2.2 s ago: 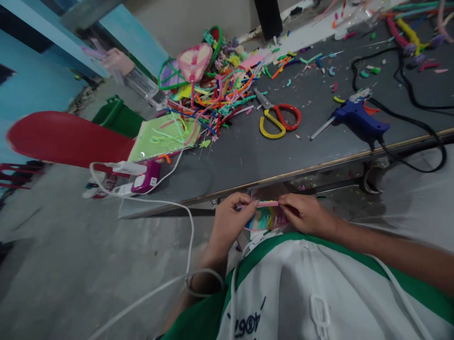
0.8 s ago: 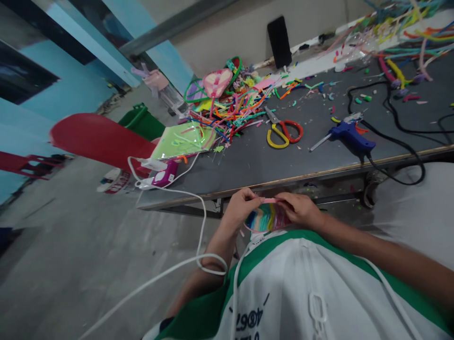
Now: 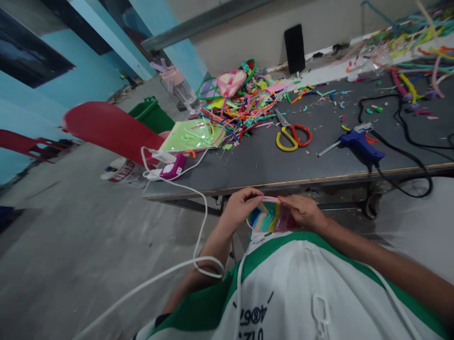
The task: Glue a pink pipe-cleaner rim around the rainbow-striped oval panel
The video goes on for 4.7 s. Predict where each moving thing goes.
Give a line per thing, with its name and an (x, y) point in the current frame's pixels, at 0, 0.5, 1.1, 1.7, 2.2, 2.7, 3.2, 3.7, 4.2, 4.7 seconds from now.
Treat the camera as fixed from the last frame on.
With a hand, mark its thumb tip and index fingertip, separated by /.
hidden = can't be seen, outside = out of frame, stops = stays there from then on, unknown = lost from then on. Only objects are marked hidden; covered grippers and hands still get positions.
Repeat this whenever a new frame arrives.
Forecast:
rainbow-striped oval panel with pink pipe-cleaner rim: (272, 216) (274, 215) (281, 155) (280, 156) (281, 145) (283, 140) stops
left hand: (263, 197)/(263, 197) (260, 199)/(264, 197) (252, 112)/(257, 119) (276, 113)/(283, 111) (278, 118)/(286, 109) (279, 116)/(283, 111) (270, 113)/(279, 101) (275, 119)/(288, 115) (272, 115)/(284, 113) (274, 117)/(284, 113)
right hand: (289, 204)/(276, 201) (290, 203)/(277, 200) (295, 131)/(287, 128) (291, 133)/(286, 132) (296, 122)/(287, 120) (304, 122)/(289, 118) (306, 123)/(289, 119) (303, 125)/(290, 121) (305, 131)/(302, 118) (306, 132)/(296, 129)

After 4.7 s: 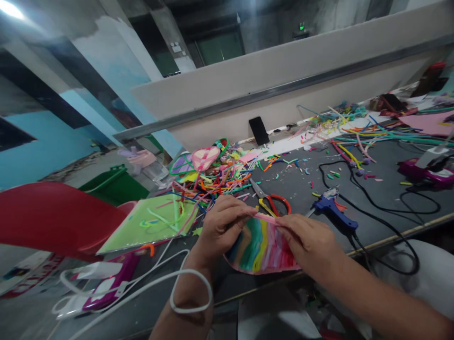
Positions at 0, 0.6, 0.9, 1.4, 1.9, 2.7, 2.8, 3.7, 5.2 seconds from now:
rainbow-striped oval panel with pink pipe-cleaner rim: (263, 246) (268, 252) (280, 267) (298, 308) (295, 308) (291, 266) (289, 259) (289, 266) (294, 270)
left hand: (248, 216)/(258, 213) (252, 224)/(262, 221) (259, 268)/(276, 261) (271, 299)/(292, 288) (271, 305)/(280, 317) (279, 227)/(286, 221) (281, 220)/(285, 215) (279, 226)/(283, 220) (278, 231)/(283, 234)
right hand: (285, 229)/(274, 227) (284, 229)/(277, 226) (298, 259)/(288, 233) (324, 291)/(312, 289) (332, 304)/(315, 301) (305, 233)/(298, 231) (303, 227)/(297, 226) (306, 244)/(301, 227) (315, 259)/(302, 234)

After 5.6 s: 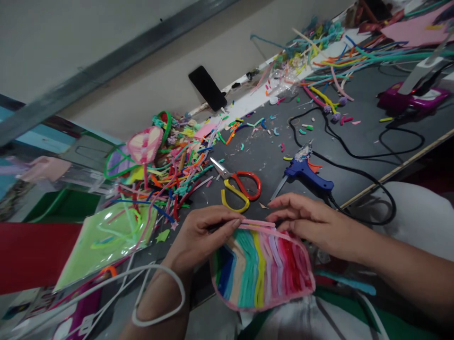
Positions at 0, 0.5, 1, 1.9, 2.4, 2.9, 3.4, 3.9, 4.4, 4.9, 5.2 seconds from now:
left hand: (239, 222)/(245, 223) (239, 228)/(247, 228) (239, 229)/(243, 233) (240, 230)/(244, 235) (240, 229)/(244, 234) (240, 229)/(245, 234) (235, 228)/(243, 228) (235, 232)/(247, 228) (237, 236)/(251, 226) (235, 240)/(251, 233) (235, 238)/(250, 232)
right hand: (288, 230)/(269, 211) (284, 242)/(269, 225) (283, 242)/(271, 231) (284, 243)/(267, 245) (282, 241)/(265, 234) (283, 242)/(269, 244) (288, 239)/(268, 243) (286, 239)/(267, 242) (289, 236)/(267, 238) (291, 237)/(268, 240) (289, 237)/(265, 235)

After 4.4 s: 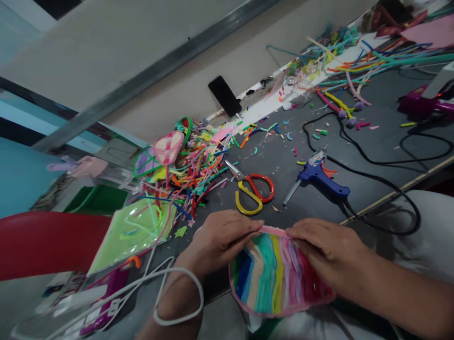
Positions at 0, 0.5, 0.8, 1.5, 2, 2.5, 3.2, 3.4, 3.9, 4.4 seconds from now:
rainbow-striped oval panel with pink pipe-cleaner rim: (279, 272) (280, 272) (279, 273) (279, 273) (281, 273) (280, 275) (282, 282) (284, 285) (282, 287) (284, 291)
left hand: (252, 235)/(267, 226) (251, 239)/(266, 233) (251, 238)/(265, 232) (257, 236)/(267, 224) (256, 240)/(270, 236) (254, 237)/(268, 234) (253, 246)/(265, 243) (255, 249)/(267, 245) (256, 248)/(269, 246) (257, 250)/(276, 250)
right hand: (303, 239)/(282, 240) (306, 240)/(283, 242) (304, 240)/(280, 236) (310, 252)/(278, 241) (309, 253)/(278, 241) (308, 251)/(277, 241) (292, 242)/(283, 246) (287, 249)/(289, 251) (287, 254)/(289, 254) (290, 259)/(291, 253)

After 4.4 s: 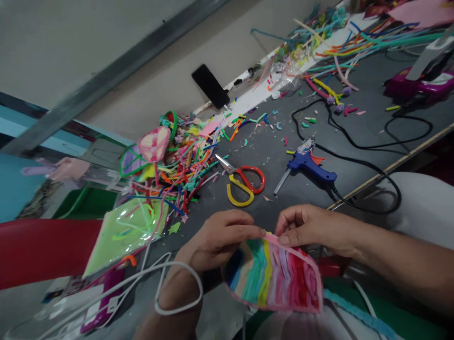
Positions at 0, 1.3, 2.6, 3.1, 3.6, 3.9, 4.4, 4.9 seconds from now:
rainbow-striped oval panel with pink pipe-cleaner rim: (272, 273) (273, 275) outside outside outside outside outside outside
right hand: (277, 244)/(279, 238) (281, 246)/(279, 240) outside outside outside outside outside outside

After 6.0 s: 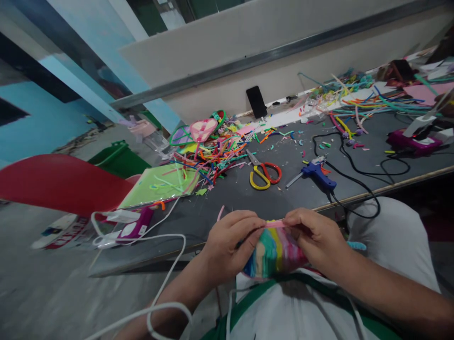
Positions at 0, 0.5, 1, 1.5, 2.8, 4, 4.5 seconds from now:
rainbow-striped oval panel with pink pipe-cleaner rim: (275, 250) (273, 251) (274, 251) (276, 250) (274, 253) (248, 255) (230, 265)
left hand: (257, 231)/(266, 227) (256, 225)/(261, 221) (254, 228)/(264, 227) (253, 241)/(269, 230) (262, 234)/(271, 230) (217, 247)/(225, 240) (200, 256)/(207, 250)
right hand: (296, 229)/(286, 231) (295, 231)/(284, 232) (295, 232)/(285, 232) (293, 232)/(284, 232) (289, 232)/(280, 233) (341, 172)/(338, 165) (323, 176)/(320, 166)

